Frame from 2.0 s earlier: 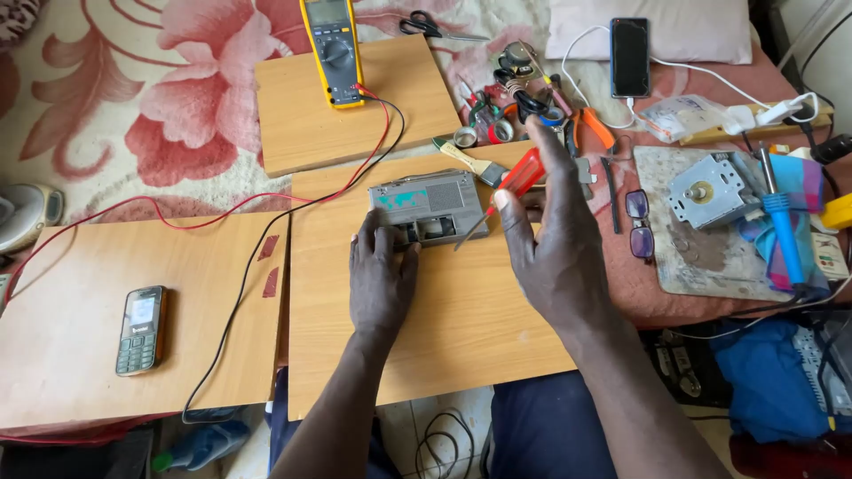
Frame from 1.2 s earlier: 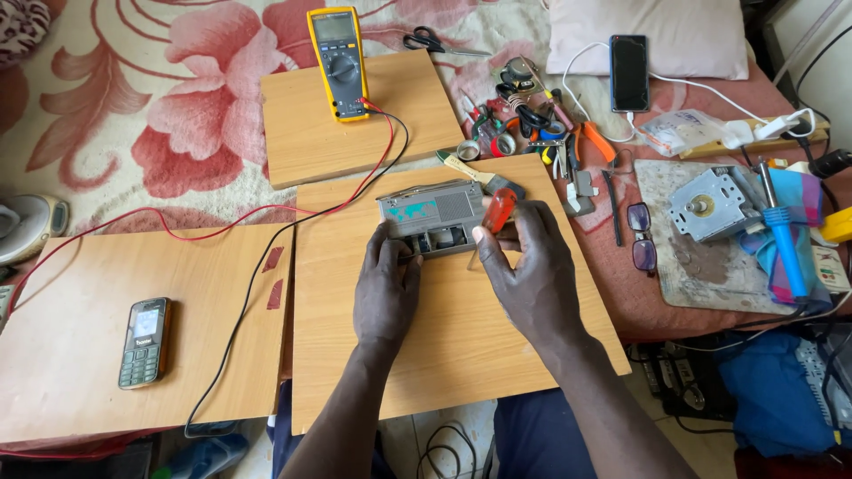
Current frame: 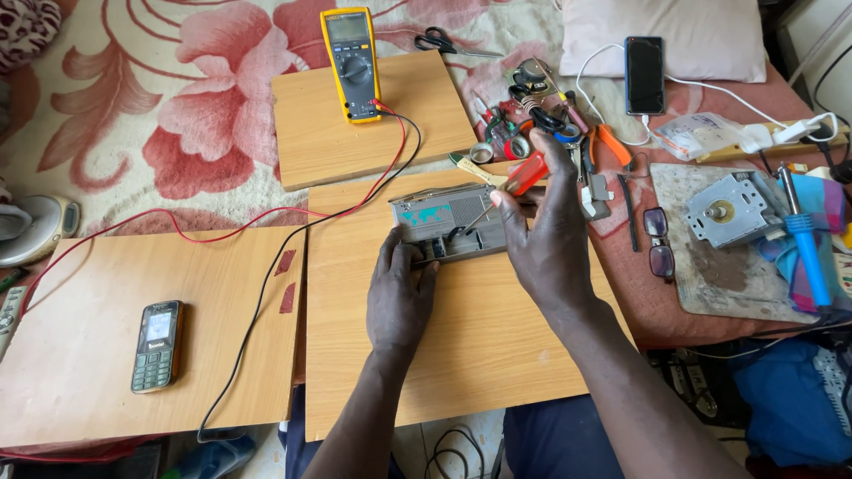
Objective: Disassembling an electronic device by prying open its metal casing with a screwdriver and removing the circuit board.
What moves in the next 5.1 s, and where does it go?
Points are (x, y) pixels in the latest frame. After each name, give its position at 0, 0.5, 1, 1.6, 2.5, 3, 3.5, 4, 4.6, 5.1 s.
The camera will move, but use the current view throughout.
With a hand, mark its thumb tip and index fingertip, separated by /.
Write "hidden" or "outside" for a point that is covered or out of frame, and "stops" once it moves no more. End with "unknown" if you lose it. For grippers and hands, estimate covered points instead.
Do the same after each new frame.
red-handled screwdriver: (506, 193) (508, 195) (468, 198) (454, 187) (409, 190) (404, 185) (394, 177) (402, 194) (406, 188) (416, 180)
gray portable radio with teal map: (450, 225) (450, 224) (449, 230) (454, 271) (447, 274) (447, 274) (450, 272) (459, 269) (461, 261) (462, 258)
left hand: (437, 265)/(418, 261) (433, 262)/(416, 266) (431, 268)/(420, 245) (423, 282)/(407, 303) (431, 269)/(403, 250) (431, 270)/(406, 251) (431, 268)/(405, 250) (426, 267)/(405, 247) (428, 263)/(407, 242) (428, 259)/(407, 238)
right hand: (497, 186)/(541, 122) (496, 191)/(537, 117) (456, 192)/(486, 114) (441, 177)/(471, 91) (389, 185)/(389, 107) (380, 180)/(384, 106) (375, 171)/(374, 122) (382, 211)/(404, 191) (392, 206)/(397, 185) (401, 202)/(405, 192)

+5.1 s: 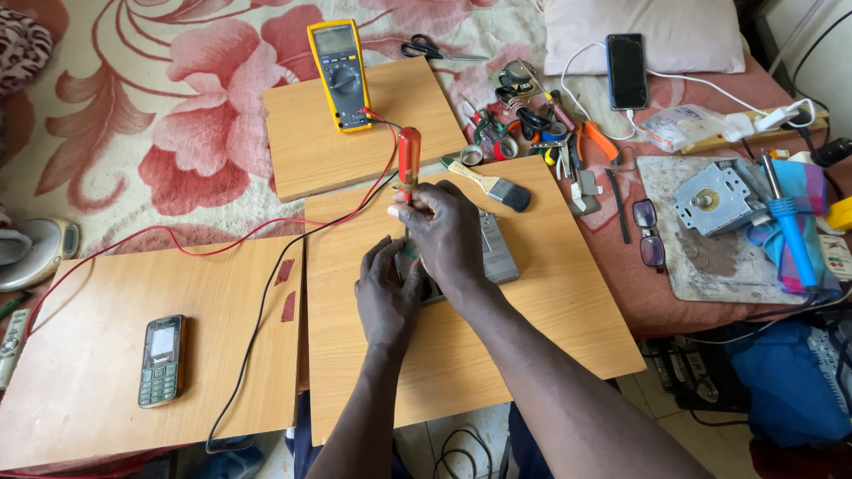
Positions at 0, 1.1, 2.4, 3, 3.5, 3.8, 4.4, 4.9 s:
red-handled screwdriver: (407, 185) (413, 183) (407, 179) (419, 182) (513, 152) (534, 153) (550, 156) (524, 154)
gray portable radio with teal map: (457, 258) (456, 259) (457, 258) (456, 257) (457, 260) (461, 256) (455, 257) (435, 261)
left hand: (423, 261)/(402, 242) (421, 260)/(404, 241) (424, 258)/(405, 240) (408, 244)/(405, 238) (410, 237)/(403, 243) (413, 234)/(403, 235) (502, 244)/(490, 220) (484, 247)/(465, 225)
right hand: (393, 207)/(398, 197) (407, 209)/(396, 196) (394, 205)/(392, 189) (409, 201)/(405, 194) (489, 175)/(487, 165) (513, 174)/(509, 164) (531, 173)/(537, 156) (513, 151)/(533, 123)

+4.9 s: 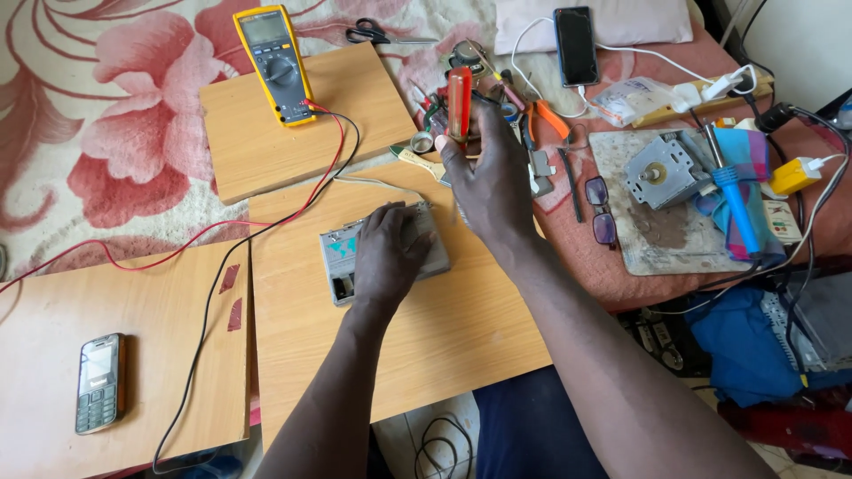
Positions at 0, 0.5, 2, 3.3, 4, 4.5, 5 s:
red-handled screwdriver: (457, 137) (416, 144) (393, 151) (402, 156) (393, 150) (400, 145) (402, 147)
left hand: (434, 236)/(414, 214) (417, 240)/(406, 212) (418, 241)/(404, 212) (417, 241)/(403, 214) (416, 240)/(402, 211) (418, 234)/(405, 205) (409, 220)/(407, 206)
right hand: (444, 135)/(464, 104) (404, 152)/(427, 69) (368, 123)/(370, 93) (377, 107)/(376, 83) (379, 96)/(368, 62) (402, 83)/(382, 63) (384, 169)/(396, 154)

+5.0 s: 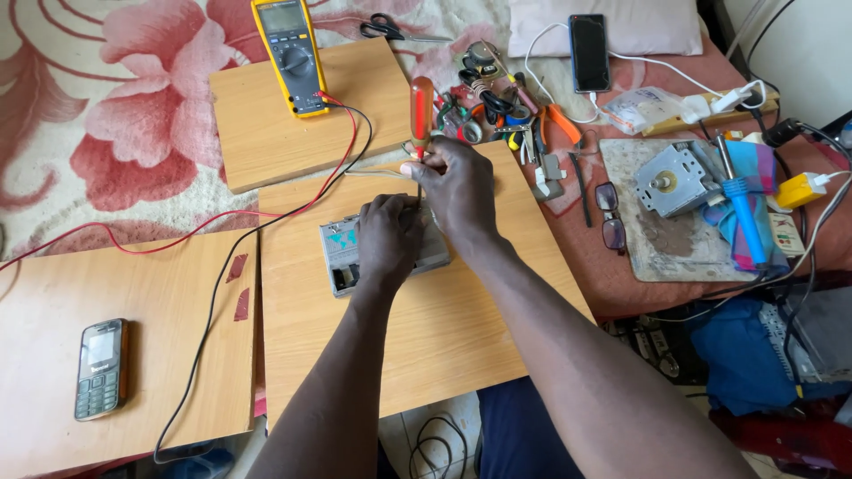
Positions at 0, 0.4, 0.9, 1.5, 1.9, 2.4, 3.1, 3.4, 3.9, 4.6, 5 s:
red-handled screwdriver: (419, 144) (429, 140) (428, 134) (417, 130) (412, 142) (424, 140) (462, 134) (464, 135) (477, 132) (459, 146) (467, 142)
gray portable radio with teal map: (385, 246) (384, 246) (385, 246) (384, 246) (385, 246) (385, 247) (386, 247) (386, 248) (386, 248) (403, 219) (405, 212)
left hand: (420, 218)/(418, 204) (420, 220)/(418, 206) (421, 219)/(417, 205) (419, 221)/(417, 206) (420, 216)/(417, 207) (419, 211)/(417, 207) (423, 208)/(417, 211) (426, 211)/(422, 214) (386, 213)/(385, 212) (401, 258)/(374, 228) (413, 257)/(420, 236)
right hand: (401, 165)/(413, 151) (415, 163)/(412, 151) (421, 162)/(410, 148) (414, 163)/(402, 149) (397, 168)/(402, 155) (406, 164)/(406, 155) (437, 157)/(436, 146) (440, 158)/(439, 146) (445, 159)/(443, 149) (436, 177)/(436, 158) (452, 142)/(455, 132)

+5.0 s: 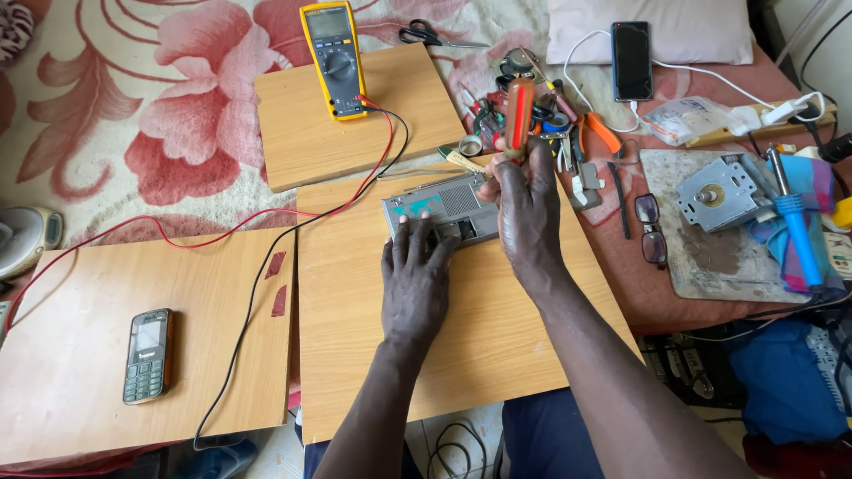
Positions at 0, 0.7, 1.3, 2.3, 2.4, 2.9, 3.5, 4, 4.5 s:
red-handled screwdriver: (514, 150) (509, 157) (502, 181) (505, 210) (504, 210) (489, 199) (478, 194) (473, 197) (478, 190)
left hand: (448, 263)/(456, 242) (446, 268)/(459, 246) (436, 265)/(446, 246) (436, 262)/(443, 252) (435, 262)/(442, 251) (434, 262)/(441, 247) (441, 264)/(436, 262) stops
right hand: (500, 150)/(501, 140) (506, 151)/(534, 118) (492, 190)/(539, 102) (491, 216)/(546, 149) (489, 217)/(541, 152) (469, 194)/(500, 143) (470, 196)/(465, 146) (469, 164)/(450, 144) (449, 202)/(456, 177)

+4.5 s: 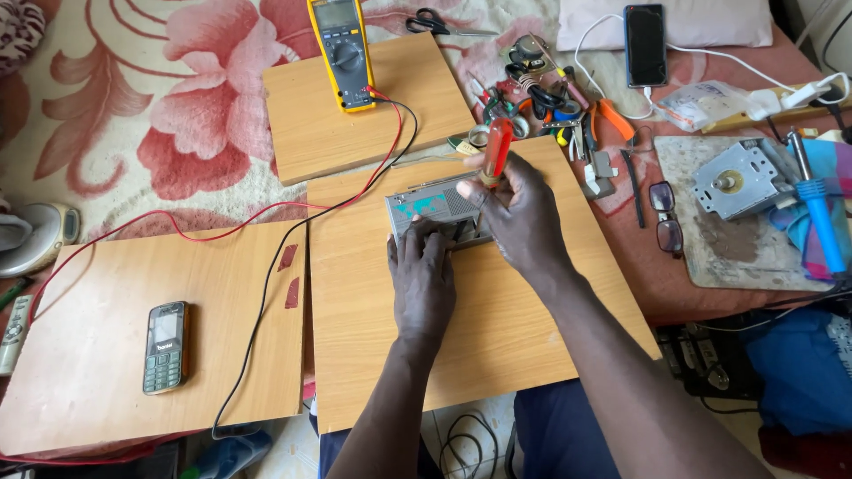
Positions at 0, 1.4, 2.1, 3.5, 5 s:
red-handled screwdriver: (489, 178) (490, 182) (474, 178) (539, 211) (583, 227)
left hand: (450, 252)/(450, 252) (429, 263)/(413, 228) (428, 259)/(424, 243) (429, 203)/(376, 208) (427, 196)/(399, 220)
right hand: (459, 191)/(466, 166) (463, 206)/(468, 197) (466, 206)/(468, 189) (502, 221)/(498, 215) (542, 222)/(537, 225)

